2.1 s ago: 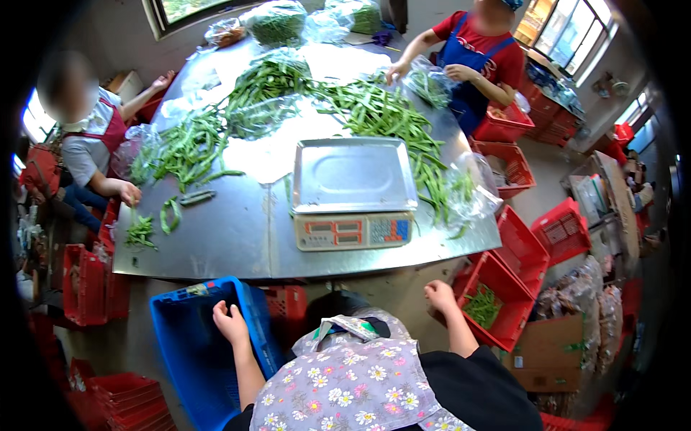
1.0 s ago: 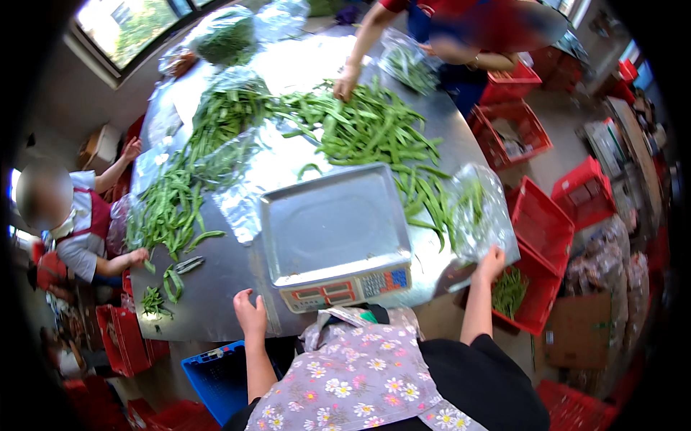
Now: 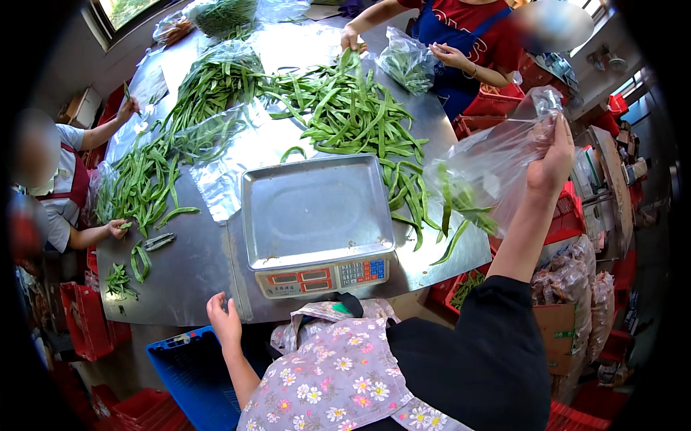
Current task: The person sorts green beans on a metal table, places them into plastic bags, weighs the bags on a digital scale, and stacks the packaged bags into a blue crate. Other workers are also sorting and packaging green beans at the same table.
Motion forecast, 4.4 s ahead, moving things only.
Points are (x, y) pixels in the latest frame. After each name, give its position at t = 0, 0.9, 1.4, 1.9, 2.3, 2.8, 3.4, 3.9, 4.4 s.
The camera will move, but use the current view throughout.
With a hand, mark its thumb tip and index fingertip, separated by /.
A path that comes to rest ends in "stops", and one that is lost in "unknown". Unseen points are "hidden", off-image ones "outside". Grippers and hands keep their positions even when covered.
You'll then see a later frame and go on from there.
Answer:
clear plastic bag of green beans: (491, 167) (305, 205) (297, 203) (311, 213) (304, 215) (307, 213) (307, 213) (296, 226) (252, 254)
digital scale with steel tray: (318, 224) (318, 224) (318, 224) (318, 224) (318, 224) (318, 224) (318, 224) (307, 235) (282, 247)
single flat green bean: hidden (271, 256) (344, 195) hidden hidden hidden hidden hidden hidden
left hand: (230, 301)/(223, 295) (283, 258)/(290, 257) (321, 215)/(335, 211) (282, 224)/(301, 185) (269, 237)/(277, 204) (268, 239)/(269, 232) (231, 242)/(229, 235) (227, 265)/(243, 262) (203, 287)/(211, 280)
right hand: (560, 116)/(550, 109) (376, 174)/(383, 179) (383, 195)/(374, 172) (338, 229)/(355, 172) (340, 220)/(349, 184) (412, 201)/(423, 192) (407, 187)/(420, 173) (378, 214)/(369, 222) (338, 176)/(341, 171)

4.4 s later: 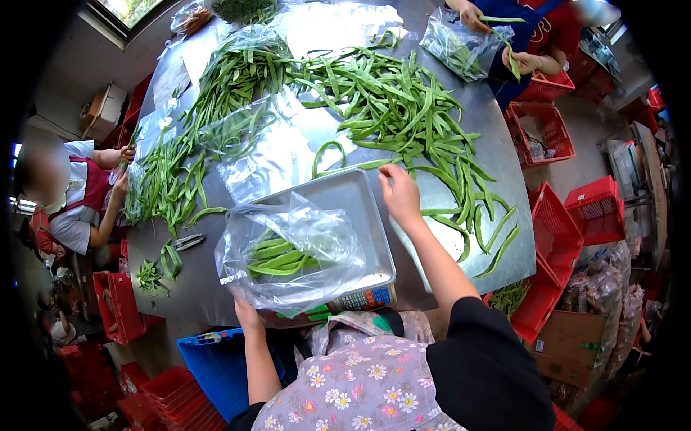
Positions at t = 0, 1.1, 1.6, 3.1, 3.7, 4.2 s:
bunch of flat green beans: hidden (307, 124) (287, 185) (296, 210) (317, 226) (376, 196)
left hand: (234, 291)/(243, 282) (286, 221)/(291, 211) (292, 173)/(315, 165) (278, 192)/(302, 192) (325, 205)/(331, 211) (374, 178)/(401, 177)
right hand: (379, 177)/(383, 171) (323, 133)/(322, 131) (315, 203)/(310, 190) (411, 115)/(419, 117) (422, 111)/(417, 111) (413, 218)/(416, 238)

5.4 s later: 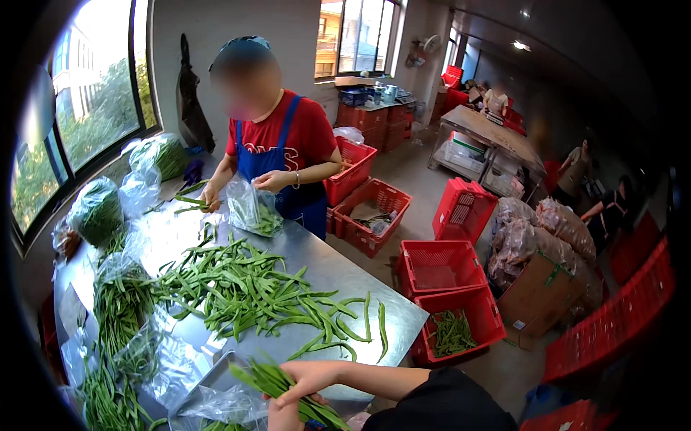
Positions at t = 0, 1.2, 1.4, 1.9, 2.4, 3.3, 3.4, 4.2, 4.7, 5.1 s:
bunch of flat green beans: (287, 395) (254, 393) (244, 392) (222, 400) (194, 394) (201, 392) (224, 404) (231, 417) stops
left hand: (295, 392)/(296, 386) (267, 386)/(269, 387) (248, 384)/(251, 379) (230, 390)/(230, 384) (222, 388)/(230, 388) (239, 389)/(234, 379) (233, 393)/(230, 380) (246, 408)/(239, 401) stops
right hand: (274, 400)/(275, 397) (264, 308)/(268, 306) (267, 311)/(262, 312) (234, 317)/(234, 313) (235, 309)/(234, 293) (252, 306)/(252, 304) (252, 340)/(251, 339) (266, 339)/(254, 314) (242, 284)/(249, 284) (258, 285)/(260, 280)

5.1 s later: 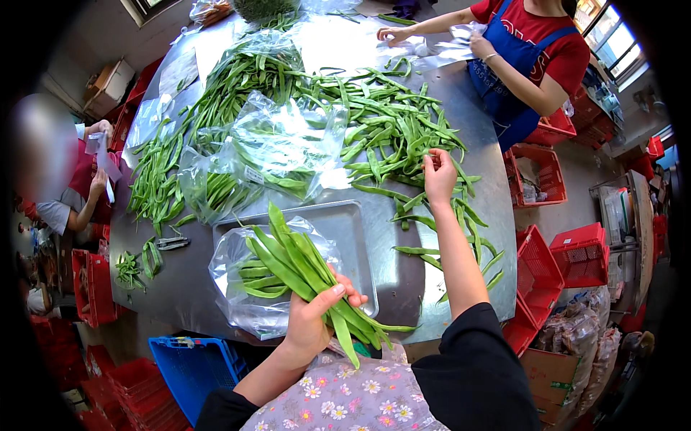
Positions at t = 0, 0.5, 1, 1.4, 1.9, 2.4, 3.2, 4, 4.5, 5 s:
bunch of flat green beans: (313, 282) (317, 284) (319, 278) (333, 267) (310, 279) (316, 276) (298, 257) (321, 301) (325, 306) (322, 306)
handful of green beans: hidden hidden hidden hidden hidden hidden (365, 96) (430, 175) (426, 206) (440, 222)
left hand: (339, 289)/(336, 271) (347, 293)/(343, 278) (348, 285)/(344, 272) (359, 272)/(344, 248) (343, 295)/(333, 262) (349, 296)/(341, 267) (334, 273)/(328, 262) (356, 323)/(351, 292) (359, 327)/(352, 302) (353, 324)/(346, 298)
right hand: (428, 157)/(432, 153) (397, 149)/(408, 143) (425, 154)/(426, 153) (399, 311)/(400, 303) (385, 179)/(381, 162) (393, 154)/(400, 153) (379, 112)/(376, 103) (427, 180)/(422, 186) (424, 225)/(450, 211) (433, 224)/(427, 216)

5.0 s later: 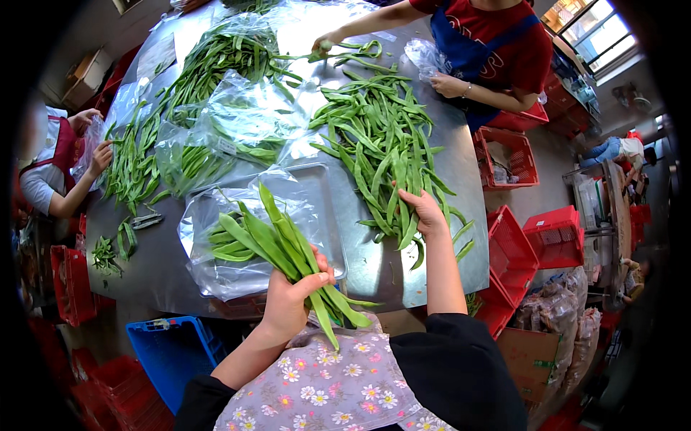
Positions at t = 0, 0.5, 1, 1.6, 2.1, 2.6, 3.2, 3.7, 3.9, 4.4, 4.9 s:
clear plastic bag of green beans: (243, 237) (243, 237) (243, 237) (243, 237) (243, 237) (243, 237) (240, 237) (231, 253) (229, 246) (256, 233) (248, 234)
bunch of flat green beans: (292, 261) (341, 220) (349, 228) (346, 238) (346, 244) (349, 249) (147, 237) (243, 247) (278, 225) (258, 225) hidden
handful of green beans: (408, 189) (385, 209) hidden hidden hidden hidden hidden hidden hidden hidden hidden
left hand: (323, 278)/(315, 252) (366, 236)/(365, 212) (378, 246)/(368, 215) (370, 250)/(369, 232) (369, 266)/(365, 247) (370, 275)/(370, 252) (138, 224)/(140, 200) (269, 258)/(253, 221) (275, 253)/(281, 224) (232, 257)/(215, 214) (220, 242)/(214, 237)
right hand: (401, 191)/(396, 184) (382, 235)/(375, 213) (389, 231)/(370, 212) (378, 241)/(383, 215) (399, 173)/(388, 175) (464, 153)/(453, 141) (269, 215)/(282, 202) (322, 220)/(303, 197) (322, 218)/(308, 183) (336, 222)/(327, 188) (304, 223)/(298, 188)

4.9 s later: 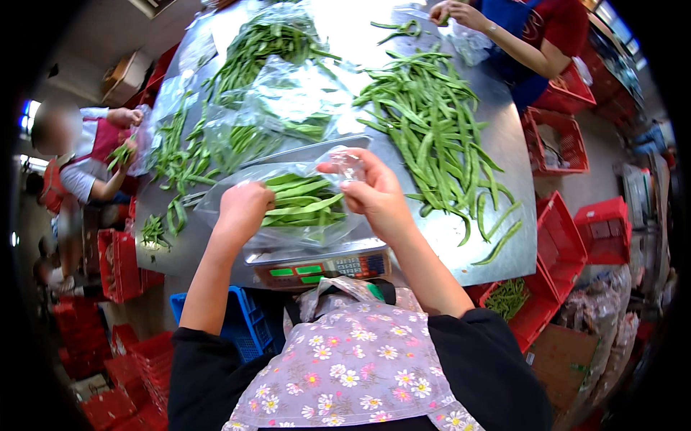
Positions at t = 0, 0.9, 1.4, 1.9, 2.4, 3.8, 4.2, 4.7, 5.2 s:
long green bean pod: hidden hidden hidden hidden (420, 162) (424, 191) (419, 192) (417, 198) (424, 188)
left hand: (266, 212)/(261, 208) (356, 262)/(355, 258) (372, 273)/(370, 265) (371, 265)/(368, 259) (378, 261)/(371, 258) (391, 248)/(391, 249) (392, 245)/(392, 251) (385, 242)/(380, 255) (374, 236)/(375, 220)
right hand: (344, 187)/(338, 155) (429, 177)/(436, 174) (421, 141)/(419, 161) (411, 148)/(414, 153) (426, 157)/(417, 155) (427, 176)/(416, 188) (415, 188)/(401, 195) (430, 182)/(408, 198) (415, 207)/(396, 218)

